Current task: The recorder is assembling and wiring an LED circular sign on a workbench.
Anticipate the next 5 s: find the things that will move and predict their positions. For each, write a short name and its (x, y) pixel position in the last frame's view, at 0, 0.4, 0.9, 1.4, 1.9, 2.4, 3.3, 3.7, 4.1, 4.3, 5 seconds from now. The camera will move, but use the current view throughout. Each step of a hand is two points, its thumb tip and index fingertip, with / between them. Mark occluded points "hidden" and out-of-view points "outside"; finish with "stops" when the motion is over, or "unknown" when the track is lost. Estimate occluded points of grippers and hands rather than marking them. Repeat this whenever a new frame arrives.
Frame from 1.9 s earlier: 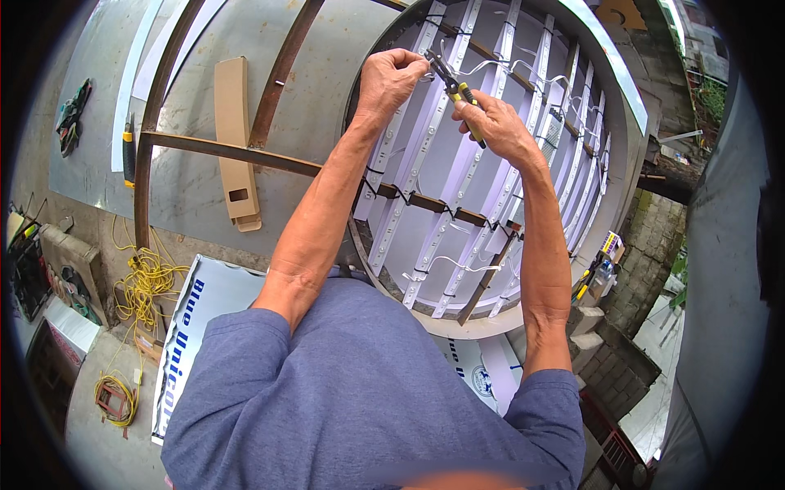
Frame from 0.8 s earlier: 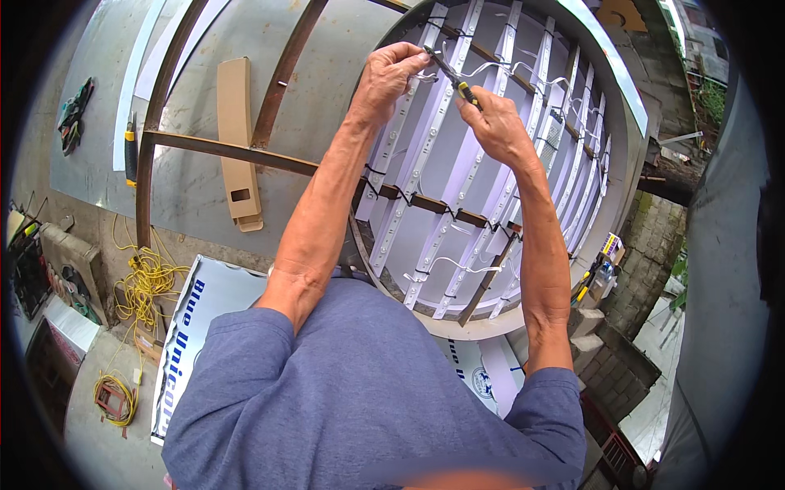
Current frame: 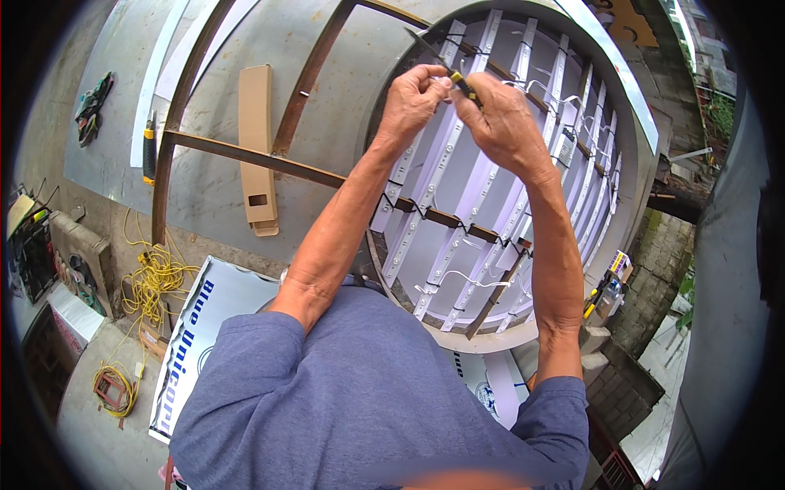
yellow and black wire stripper: (455, 77) (398, 89) (393, 115) (376, 123) (555, 123) (505, 80) (501, 73) stops
left hand: (448, 84)/(450, 75) (430, 76)/(448, 76) (412, 86)/(417, 71) (301, 65)/(313, 59) (458, 56)/(465, 44) (483, 76)/(481, 67) (478, 79)/(482, 73) (482, 77)/(483, 70) (483, 83)/(475, 73) (481, 84)/(473, 75) (477, 91)/(475, 84)
right hand: (457, 98)/(463, 99) (427, 108)/(393, 124) (435, 128)/(394, 146) (401, 138)/(371, 148) (525, 135)/(521, 128) (487, 91)/(491, 85) (484, 81)/(486, 79) (489, 80)/(488, 80) (484, 79)/(486, 79) (481, 81)/(481, 80) (481, 83)/(478, 86)

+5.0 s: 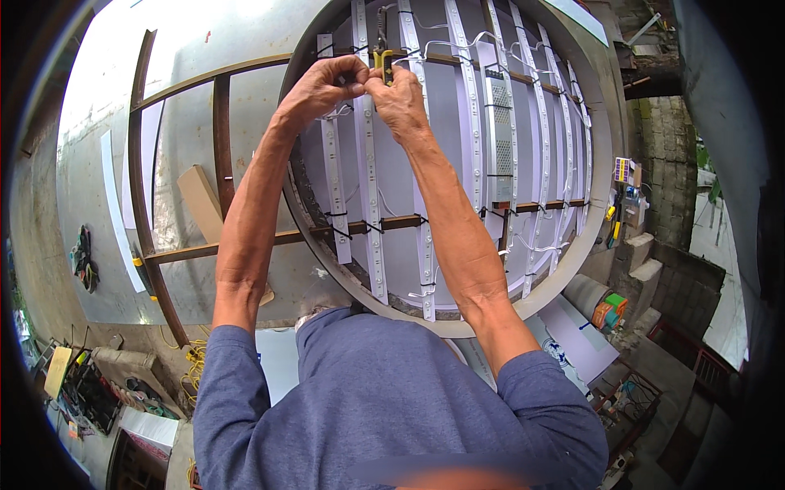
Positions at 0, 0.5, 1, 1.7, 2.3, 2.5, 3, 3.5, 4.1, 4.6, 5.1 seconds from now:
yellow and black wire stripper: (383, 56) (400, 57) (414, 61) (411, 61) (405, 104) (398, 118) (398, 112) (397, 110) (399, 109) (402, 111) (400, 105)
long white lead wire: (369, 77) (369, 83) (378, 84) (389, 71) (383, 74) (386, 70) (388, 68) (391, 65) stops
left hand: (366, 90)/(362, 85) (357, 90)/(352, 84) (348, 87)/(348, 83) (385, 87)/(380, 83) (379, 77)/(374, 79) (379, 77)/(374, 79) (380, 78)/(375, 78) (380, 78)/(375, 79) (381, 77)/(374, 79) (382, 78)/(376, 78) (377, 72)/(379, 74)
right hand: (368, 79)/(371, 82) (383, 72)/(382, 80) (395, 81)/(396, 84) (394, 79)/(394, 83) (397, 114)/(394, 122) (392, 130)/(390, 142) (391, 125)/(391, 133) (390, 124)/(395, 138) (388, 120)/(403, 137) (395, 123)/(409, 130) (395, 118)/(404, 135)

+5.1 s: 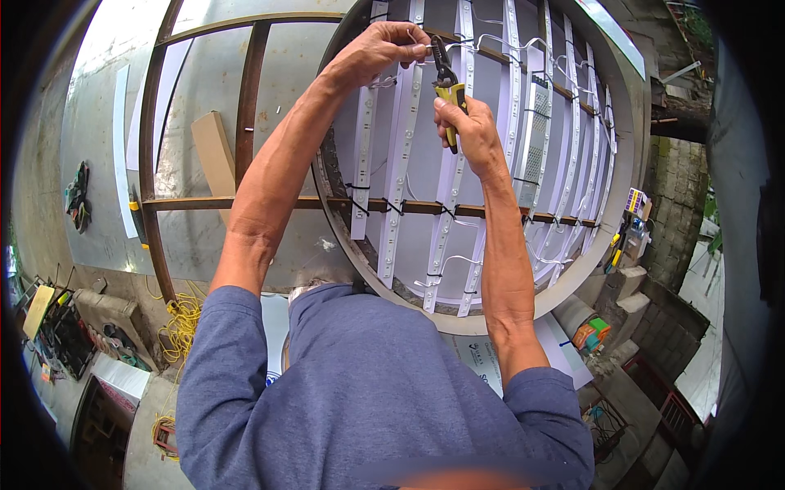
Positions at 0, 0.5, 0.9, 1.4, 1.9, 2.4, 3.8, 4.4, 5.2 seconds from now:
yellow and black wire stripper: (448, 89) (471, 71) (293, 97) (289, 80) (302, 93) (475, 48) (459, 44) (463, 110) (457, 99)
long white lead wire: (450, 45) (435, 56) (439, 56) (423, 56) (423, 56) (423, 56) (442, 55) stops
left hand: (430, 52)/(430, 54) (421, 68)/(418, 65) (430, 66)/(436, 55) (298, 51)/(313, 24) (228, 94)/(218, 84) (382, 46)/(378, 35) (438, 72)/(434, 66) stops
right hand: (440, 102)/(444, 121) (459, 88)/(471, 95) (320, 106)/(313, 140) (334, 76)/(325, 115) (318, 121)/(311, 134) (452, 59)/(450, 53) (445, 60)/(457, 63) (453, 123)/(455, 137) (446, 110)/(455, 128)

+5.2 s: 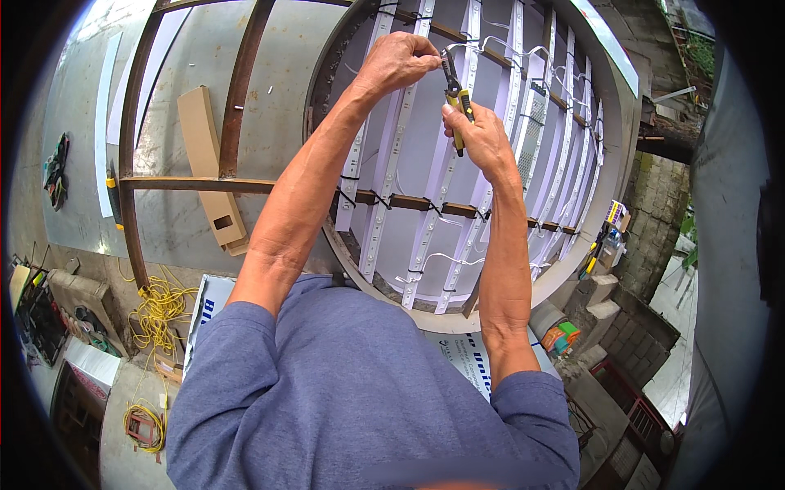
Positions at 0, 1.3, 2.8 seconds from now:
yellow and black wire stripper: (456, 97) (463, 88) (288, 102)
long white lead wire: (450, 48) (453, 47) (428, 64)
left hand: (439, 62)/(433, 58) (438, 52)/(437, 53) (262, 63)/(318, 45)
right hand: (444, 107)/(450, 126) (450, 101)/(463, 112) (322, 112)/(306, 136)

